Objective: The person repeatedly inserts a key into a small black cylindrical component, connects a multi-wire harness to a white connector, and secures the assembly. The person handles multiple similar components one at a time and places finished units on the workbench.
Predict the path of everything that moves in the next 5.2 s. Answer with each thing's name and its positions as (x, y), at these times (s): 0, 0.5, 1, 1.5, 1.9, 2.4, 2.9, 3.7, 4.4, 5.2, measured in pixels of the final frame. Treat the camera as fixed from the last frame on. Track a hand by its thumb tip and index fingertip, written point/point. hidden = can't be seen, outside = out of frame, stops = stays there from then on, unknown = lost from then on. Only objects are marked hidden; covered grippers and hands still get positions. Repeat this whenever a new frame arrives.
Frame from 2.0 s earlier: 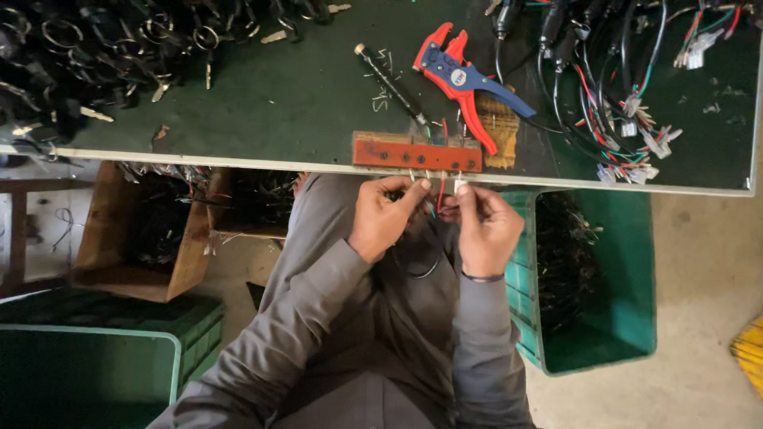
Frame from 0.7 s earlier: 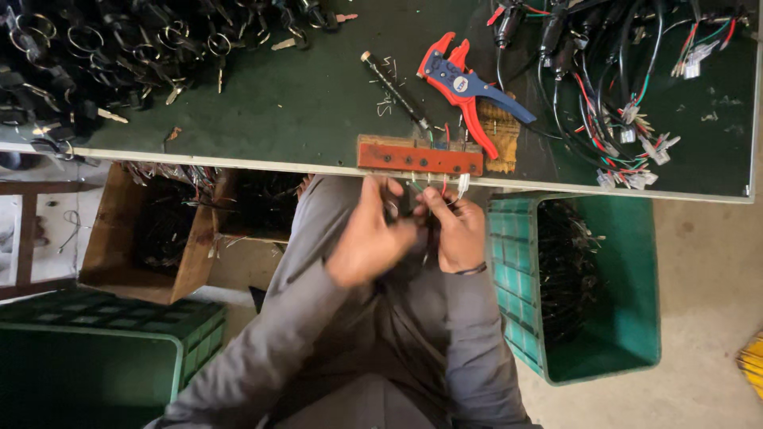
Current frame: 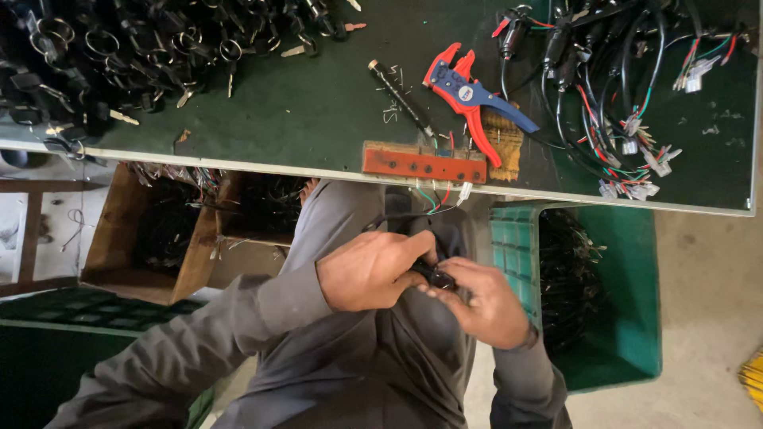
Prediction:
black ignition switch with wire harness: (420, 267) (416, 272) (402, 243) (407, 249) (411, 256) (414, 259) (422, 271) (422, 274) (398, 290) (240, 244)
pair of black-headed keys on a ring: (445, 281) (445, 286) (488, 283) (468, 281) (443, 285) (440, 280) (464, 285) (455, 287) (442, 283) hidden
left hand: (420, 286)/(424, 261) (416, 291)/(421, 266) (405, 257)/(422, 238) (411, 258)/(434, 238) (416, 266)/(439, 244) (418, 276)/(432, 249) (433, 289)/(444, 265) (427, 291)/(416, 271) (409, 286)/(399, 276) (245, 236)/(236, 238)
right hand: (437, 292)/(435, 273) (437, 296)/(439, 277) (493, 284)/(486, 265) (472, 268)/(473, 257) (464, 278)/(457, 264) (445, 285)/(443, 265) (448, 289)/(448, 280) (441, 284)/(445, 284) (432, 284)/(423, 290) (427, 284)/(424, 285)

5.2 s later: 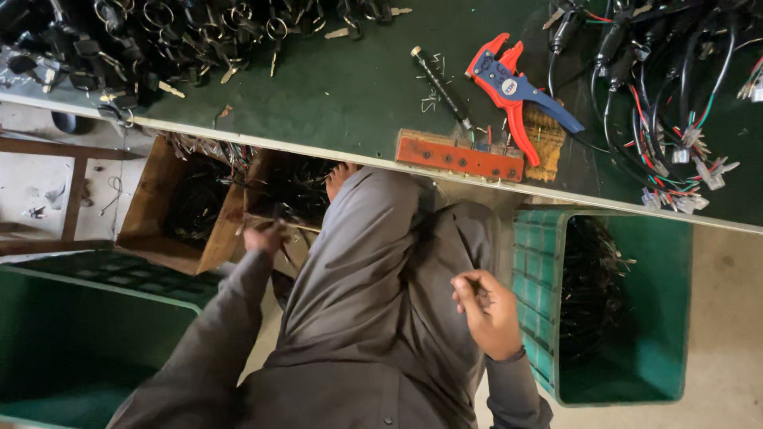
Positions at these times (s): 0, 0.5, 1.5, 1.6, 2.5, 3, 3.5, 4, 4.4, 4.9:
black ignition switch with wire harness: hidden hidden (480, 270) (497, 303) (424, 251) (420, 244) (420, 236) (418, 219) (419, 203) (421, 197)
left hand: (280, 214)/(271, 216) (231, 182)/(241, 186) (442, 296)/(455, 282) (436, 324)/(466, 293) (452, 258)/(455, 245) (452, 251)/(451, 245) (452, 240)/(452, 239) (451, 222)/(447, 223) (449, 200)/(449, 202) (448, 194)/(448, 194)
right hand: (459, 283)/(455, 283) (475, 285)/(472, 286) (562, 277)/(522, 259) (613, 275)/(567, 265) (463, 276)/(471, 265) (460, 266)/(460, 257) (460, 244)/(456, 238) (453, 233)/(448, 231) (469, 206)/(475, 210) (475, 198)/(476, 193)

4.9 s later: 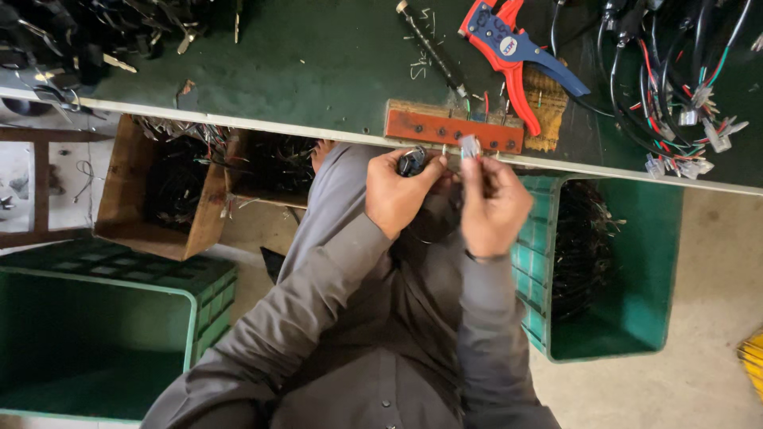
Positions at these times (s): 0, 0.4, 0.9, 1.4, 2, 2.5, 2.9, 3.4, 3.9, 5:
black ignition switch with wire harness: (414, 164) (421, 166) (420, 162) (419, 160) (420, 162) (418, 162) (419, 159) (417, 160) (444, 188) (459, 260)
left hand: (443, 160)/(443, 160) (451, 162)/(456, 168) (448, 157)/(452, 162) (445, 154)/(447, 161) (450, 156)/(452, 165) (450, 155)/(452, 163) (449, 156)/(445, 165) (445, 156)/(441, 162) (463, 222)/(462, 191) (440, 271)/(460, 258)
right hand: (473, 163)/(474, 158) (485, 158)/(488, 162) (482, 165)/(485, 177) (468, 151)/(483, 150) (507, 164)/(504, 163) (504, 165)/(500, 162) (473, 171)/(461, 174) (460, 166)/(450, 167) (457, 155)/(449, 157) (465, 288)/(473, 268)

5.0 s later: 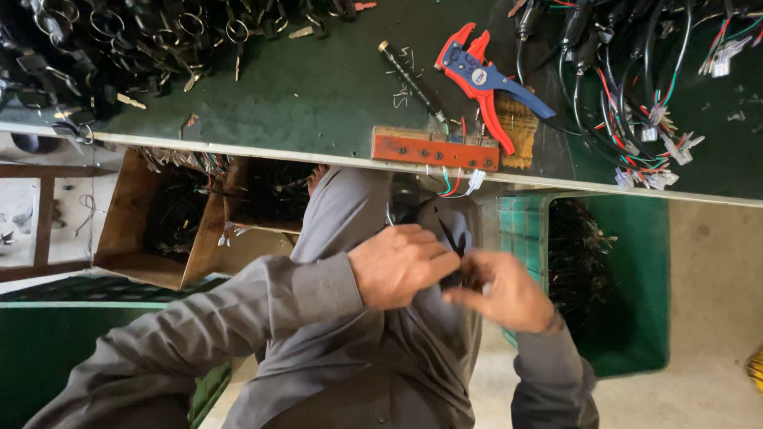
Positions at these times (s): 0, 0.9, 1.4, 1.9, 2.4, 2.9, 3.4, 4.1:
black ignition switch with wire harness: (439, 272) (455, 285) (400, 240) (428, 260) (425, 263) (425, 272) (428, 270) (416, 278)
pair of black-headed keys on a ring: (469, 280) (487, 300) (538, 309) (502, 270) (472, 285) (474, 288) (463, 284) (447, 271)
left hand: (419, 282)/(436, 268) (436, 297)/(455, 272) (403, 258)/(419, 231) (423, 269)/(444, 241) (410, 278)/(437, 248) (402, 282)/(430, 256) (433, 286)/(423, 254) (438, 299)/(430, 267)
right hand: (448, 299)/(455, 280) (479, 316)/(483, 297) (515, 317)/(517, 305) (476, 271)/(495, 271) (450, 277)/(463, 273) (451, 282)/(466, 273) (432, 278)/(449, 276) (446, 280)/(451, 239)

